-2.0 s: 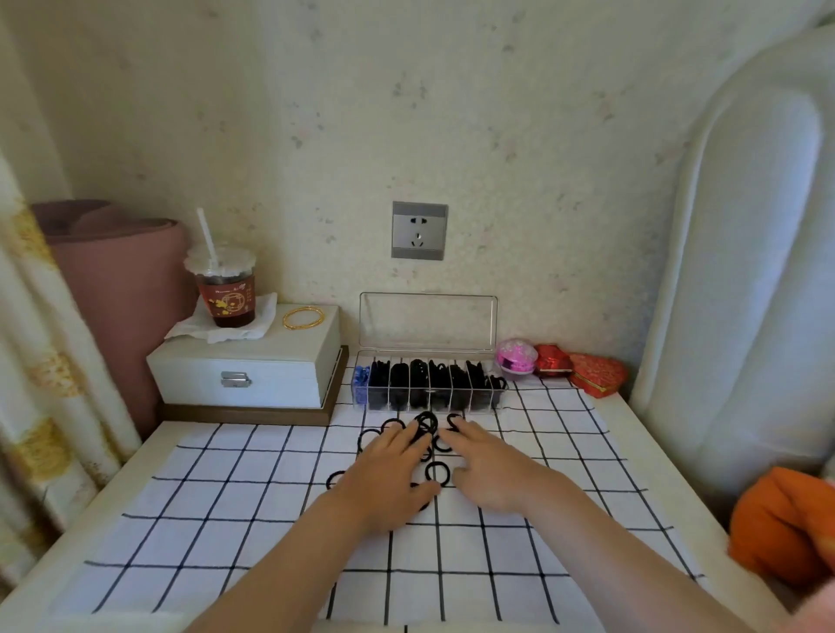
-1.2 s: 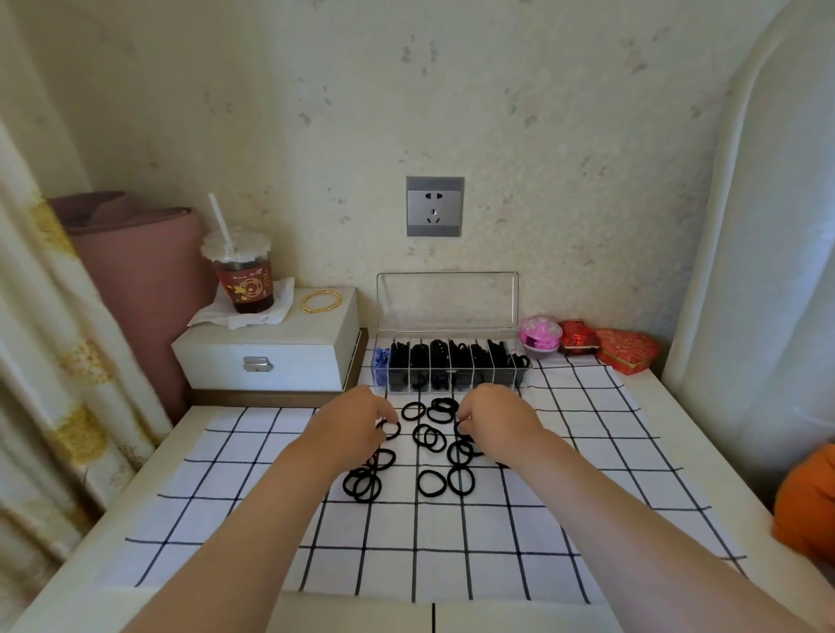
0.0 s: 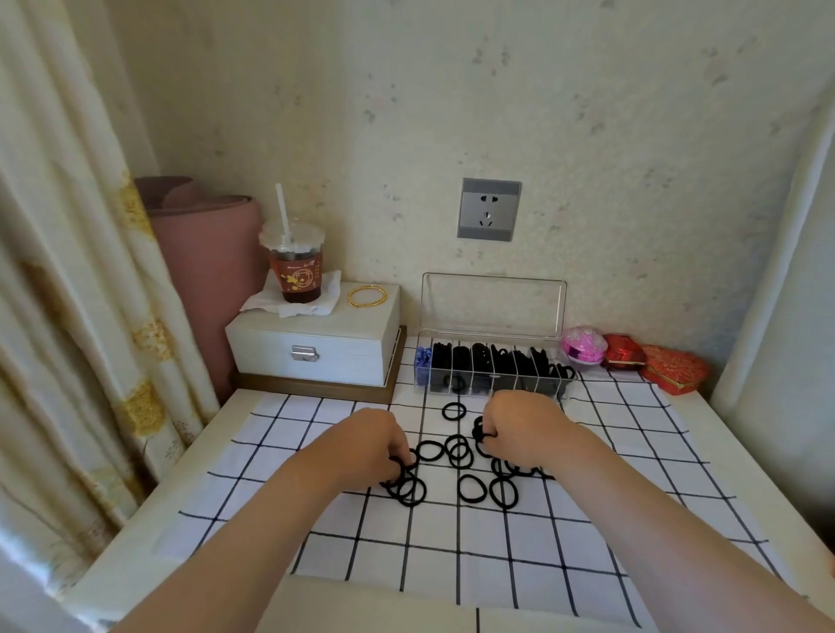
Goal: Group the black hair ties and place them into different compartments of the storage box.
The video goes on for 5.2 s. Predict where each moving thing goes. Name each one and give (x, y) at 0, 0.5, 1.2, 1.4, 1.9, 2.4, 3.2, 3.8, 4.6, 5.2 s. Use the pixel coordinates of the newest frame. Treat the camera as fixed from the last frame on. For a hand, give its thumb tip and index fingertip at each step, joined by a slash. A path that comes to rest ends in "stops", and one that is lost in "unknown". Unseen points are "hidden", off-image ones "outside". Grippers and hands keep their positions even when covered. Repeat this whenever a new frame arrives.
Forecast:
bunch of black hair ties: (481, 431) (492, 421) (463, 451) (461, 445) (465, 412) (486, 427) (490, 443) (516, 405) (518, 349) (523, 356)
left hand: (398, 464)/(415, 458) (412, 437)/(426, 444) (416, 462)/(424, 462) (420, 434)/(428, 430) (463, 414)/(469, 426) (491, 413)/(502, 416) (487, 431)/(507, 422) (512, 391)/(513, 387) (499, 343)/(505, 324) (509, 352)/(518, 329)
right hand: (492, 436)/(508, 445) (495, 413)/(481, 419) (468, 444)/(464, 445) (469, 445)/(473, 453) (465, 413)/(456, 414) (488, 418)/(486, 420) (482, 443)/(491, 438) (509, 404)/(503, 402) (515, 340)/(523, 346) (529, 343)/(532, 345)

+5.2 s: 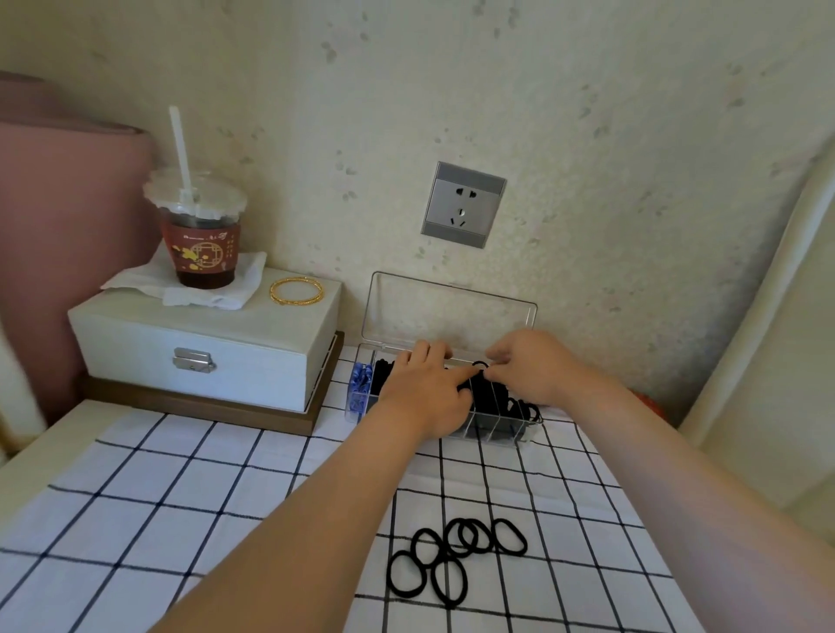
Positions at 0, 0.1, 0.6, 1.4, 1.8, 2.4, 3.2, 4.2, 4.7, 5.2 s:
bunch of black hair ties: (451, 549) (451, 549) (451, 549) (451, 549) (451, 549) (446, 541) (444, 569) (474, 497) (455, 482) (459, 493)
left hand: (469, 382)/(480, 354) (468, 380)/(480, 354) (463, 380)/(481, 360) (447, 465)/(463, 471) (387, 450)/(411, 444) (395, 450)/(403, 456) (362, 495)/(362, 492) (430, 512)/(424, 516) (448, 480)/(463, 480) (463, 505)/(473, 512)
right hand: (492, 373)/(494, 374) (500, 369)/(489, 382) (474, 397)/(480, 419) (506, 504)/(481, 488) (490, 501)/(477, 504) (446, 518)/(440, 518) (458, 563)/(438, 564) (478, 485)/(459, 486) (457, 473)/(437, 460) (459, 480)/(447, 477)

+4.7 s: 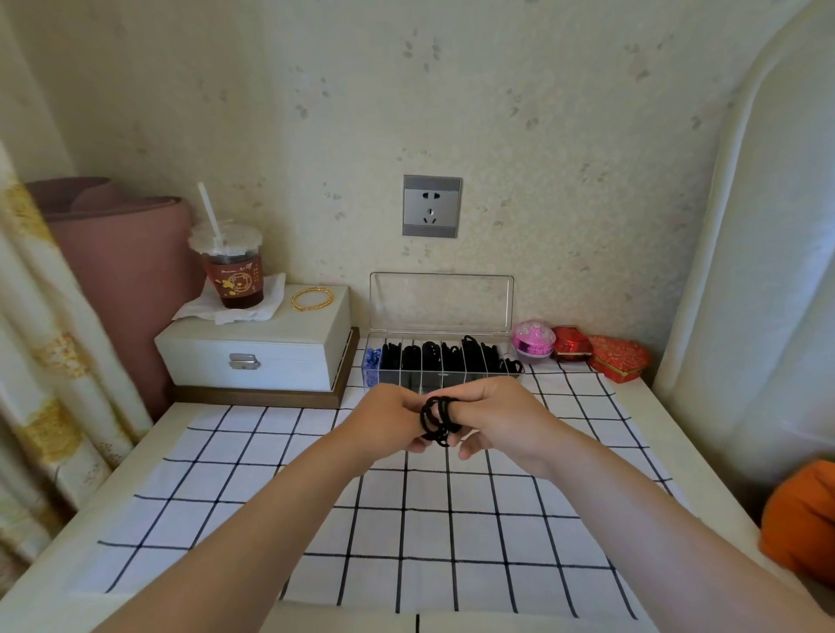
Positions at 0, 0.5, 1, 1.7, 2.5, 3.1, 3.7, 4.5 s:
bunch of black hair ties: (440, 419) (445, 428) (449, 419) (491, 384) (502, 356) (507, 355) (498, 362) (503, 363)
single black hair tie: hidden hidden hidden hidden hidden hidden (537, 394) (549, 407)
left hand: (437, 420)/(448, 419) (448, 435)/(458, 440) (448, 409)/(465, 405) (481, 369)/(491, 369) (489, 349)/(489, 323) (507, 354)/(504, 335) (495, 350)/(497, 329) (514, 353)/(514, 342)
right hand: (437, 411)/(422, 404) (444, 418)/(434, 417) (444, 410)/(446, 399) (491, 379)/(486, 380) (507, 346)/(508, 353) (518, 357)/(503, 317) (517, 359)/(487, 317) (545, 400)/(544, 404)

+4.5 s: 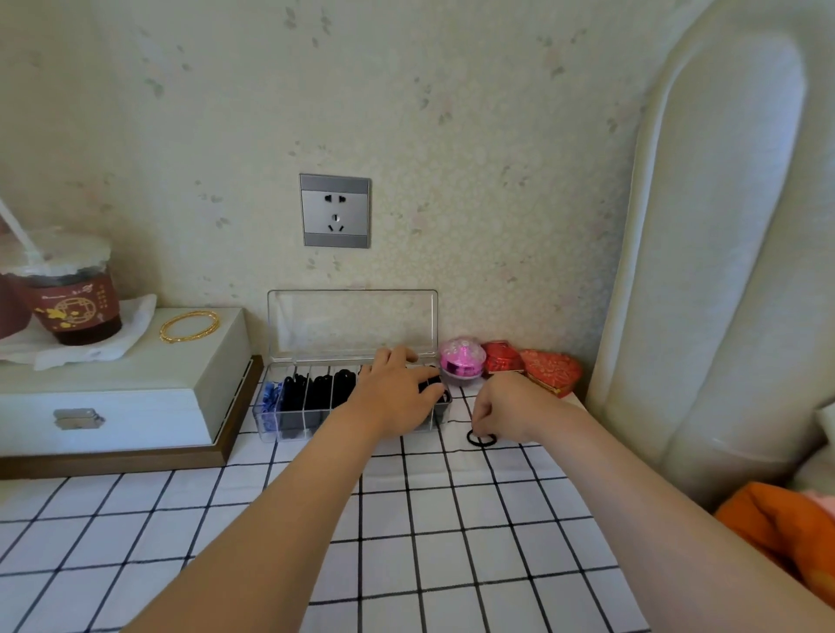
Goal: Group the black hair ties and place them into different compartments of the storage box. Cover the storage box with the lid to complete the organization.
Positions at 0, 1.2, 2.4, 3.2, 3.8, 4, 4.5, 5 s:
single black hair tie: (481, 437) (432, 377) hidden hidden hidden hidden hidden hidden
clear plastic storage box with hinged lid: (352, 399) (352, 399) (352, 399) (356, 393) (362, 395) (359, 395) (358, 394) (353, 370)
left hand: (440, 379)/(441, 365) (411, 373)/(426, 349) (370, 355)/(380, 321) (295, 339)/(299, 318) (313, 395)/(310, 357) (330, 420)/(327, 355) (312, 404)/(323, 355) (324, 385)/(321, 337)
right hand: (476, 429)/(476, 433) (444, 387)/(423, 385) (458, 347)/(435, 346) (427, 339)/(422, 321) (424, 407)/(405, 345) (413, 415)/(394, 350) (408, 408)/(397, 352) (405, 380)/(390, 340)

